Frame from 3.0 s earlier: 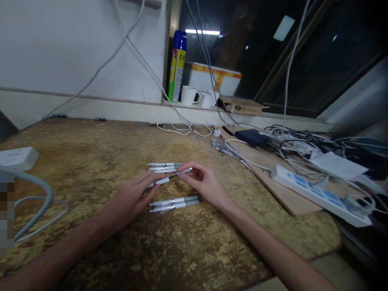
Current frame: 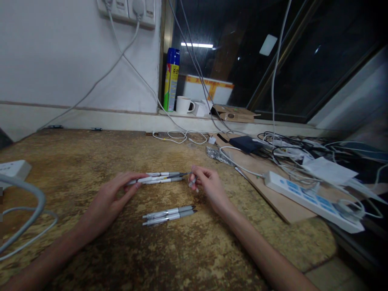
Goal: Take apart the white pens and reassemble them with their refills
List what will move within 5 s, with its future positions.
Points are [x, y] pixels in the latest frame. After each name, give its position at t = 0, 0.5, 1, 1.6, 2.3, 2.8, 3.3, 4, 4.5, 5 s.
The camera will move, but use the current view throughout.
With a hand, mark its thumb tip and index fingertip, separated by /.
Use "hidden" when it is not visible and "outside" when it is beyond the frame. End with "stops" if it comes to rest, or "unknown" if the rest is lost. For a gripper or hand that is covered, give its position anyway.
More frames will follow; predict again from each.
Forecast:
white pen barrel: [140, 180] [142, 182] [142, 187] [139, 184] [144, 193] [143, 191] [140, 188] [142, 189] [145, 192] [145, 196]
gray pen grip section: [192, 179] [195, 181] [193, 182] [192, 183] [181, 183] [179, 184] [187, 174] [183, 178] [178, 187] [176, 189]
black pen refill: [178, 175] [179, 176] [176, 176] [175, 177] [168, 185] [166, 185] [166, 181] [166, 183] [165, 189] hidden
left hand: [142, 186]/[147, 178] [144, 187]/[150, 181] [144, 190]/[150, 185] [141, 187]/[147, 182] [150, 195]/[154, 189] [149, 193]/[153, 187] [147, 189]/[150, 184] [146, 191]/[151, 184] [150, 194]/[156, 189] [150, 196]/[157, 189]
right hand: [192, 166]/[191, 181] [194, 165]/[192, 183] [192, 165]/[191, 182] [191, 167]/[190, 183] [177, 183]/[177, 189] [182, 176]/[175, 183] [185, 174]/[184, 172] [179, 182]/[178, 179] [174, 191]/[170, 187] [172, 194]/[170, 188]

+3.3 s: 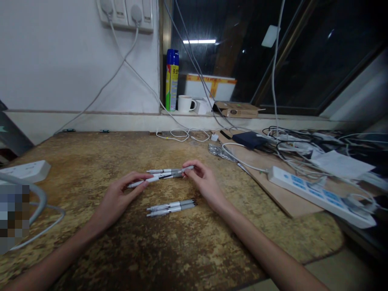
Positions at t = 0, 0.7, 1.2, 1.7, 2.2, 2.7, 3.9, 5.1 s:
white pen barrel: [143, 182] [145, 183] [148, 186] [147, 189] [147, 189] [150, 191] [150, 192] [161, 175]
gray pen grip section: [187, 169] [183, 172] [177, 181] [176, 182] [175, 183] [173, 189] [173, 190] [153, 203]
left hand: [149, 183]/[153, 179] [149, 185]/[154, 179] [152, 188]/[158, 183] [152, 189]/[159, 183] [154, 191]/[158, 183] [154, 192]/[159, 186] [155, 192]/[159, 187] [150, 182]/[157, 179]
right hand: [185, 169]/[184, 167] [178, 176]/[178, 174] [174, 184]/[170, 181] [171, 187]/[170, 181] [170, 187]/[167, 180] [172, 182]/[165, 186] [170, 189]/[165, 188] [158, 163]/[156, 171]

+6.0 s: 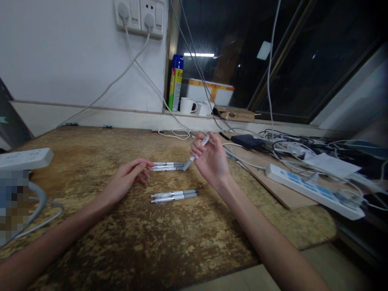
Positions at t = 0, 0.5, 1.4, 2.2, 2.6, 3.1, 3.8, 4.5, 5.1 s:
white pen barrel: [201, 146] [203, 147] [189, 147] [165, 186] [167, 190] stops
gray pen grip section: [187, 165] [189, 164] [191, 170] [185, 183] [188, 188] [188, 188] hidden hidden hidden
gray pen grip section: [179, 168] [179, 168] [179, 168] [179, 168] [181, 170] [184, 172] [169, 176] stops
left hand: [148, 163]/[154, 167] [148, 164]/[154, 168] [151, 165]/[156, 167] [162, 186]/[161, 188] [161, 187]/[163, 190] [157, 180]/[161, 183] [158, 180]/[163, 171] [154, 178]/[156, 178] [158, 179]/[158, 180]
right hand: [210, 131]/[201, 139] [212, 131]/[203, 138] [189, 145]/[188, 145] [177, 185]/[177, 188] [178, 176]/[177, 177] [182, 172]/[181, 171] [168, 177]/[167, 178] [169, 177]/[164, 176] [164, 178]/[165, 178]

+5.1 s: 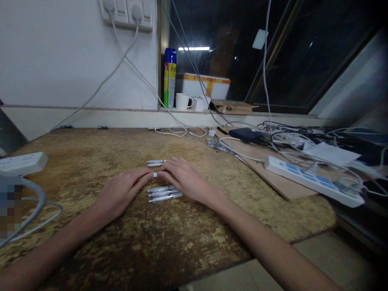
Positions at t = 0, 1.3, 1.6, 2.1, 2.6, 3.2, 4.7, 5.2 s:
white pen barrel: [153, 175] [148, 175] [145, 174] [146, 174] [147, 174] [146, 174] [134, 167] [134, 166]
gray pen grip section: [161, 175] [164, 172] [165, 171] [166, 172] [166, 171] [166, 171] [176, 158] [182, 156]
black pen refill: hidden hidden hidden hidden hidden hidden [159, 160] [167, 155]
left hand: [154, 178]/[154, 179] [155, 176]/[158, 176] [153, 176]/[157, 175] [153, 177]/[157, 176] [154, 177]/[158, 175] [153, 177]/[158, 175] [145, 166]/[149, 166] [144, 166]/[148, 166]
right hand: [159, 177]/[161, 176] [159, 173]/[160, 177] [158, 176]/[158, 174] [159, 171]/[157, 174] [158, 178]/[157, 173] [161, 175]/[158, 173] [175, 151]/[173, 161] [177, 149]/[177, 159]

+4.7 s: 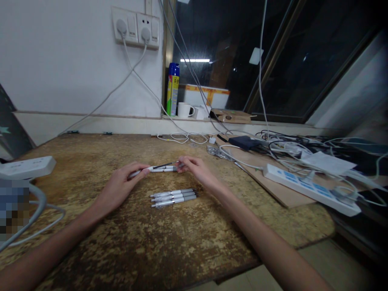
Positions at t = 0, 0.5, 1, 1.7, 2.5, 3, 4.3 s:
gray pen grip section: [180, 164] [186, 162] [190, 153] [191, 152] [191, 158] [192, 160] [179, 162]
black pen refill: [163, 166] [171, 161] [172, 153] [172, 153] [177, 156] [177, 158] [166, 163]
right hand: [179, 157]/[176, 167] [181, 155]/[180, 165] [183, 153]/[182, 153] [184, 154]/[182, 152] [190, 148]/[188, 161] [191, 148]/[189, 163] [181, 155]/[175, 161]

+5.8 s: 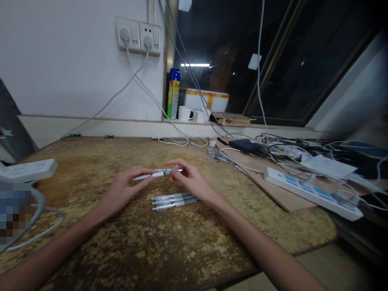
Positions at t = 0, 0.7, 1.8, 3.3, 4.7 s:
white pen barrel: [150, 176] [151, 177] [151, 178] [154, 190] [202, 154]
gray pen grip section: [173, 171] [174, 173] [174, 176] [150, 219] [185, 175]
left hand: [155, 178]/[159, 174] [155, 180]/[160, 175] [157, 181]/[160, 177] [162, 186]/[153, 184] [150, 172]/[153, 177]
right hand: [171, 171]/[165, 166] [169, 173]/[165, 171] [169, 176]/[164, 173] [157, 179]/[155, 177] [209, 143]/[205, 147]

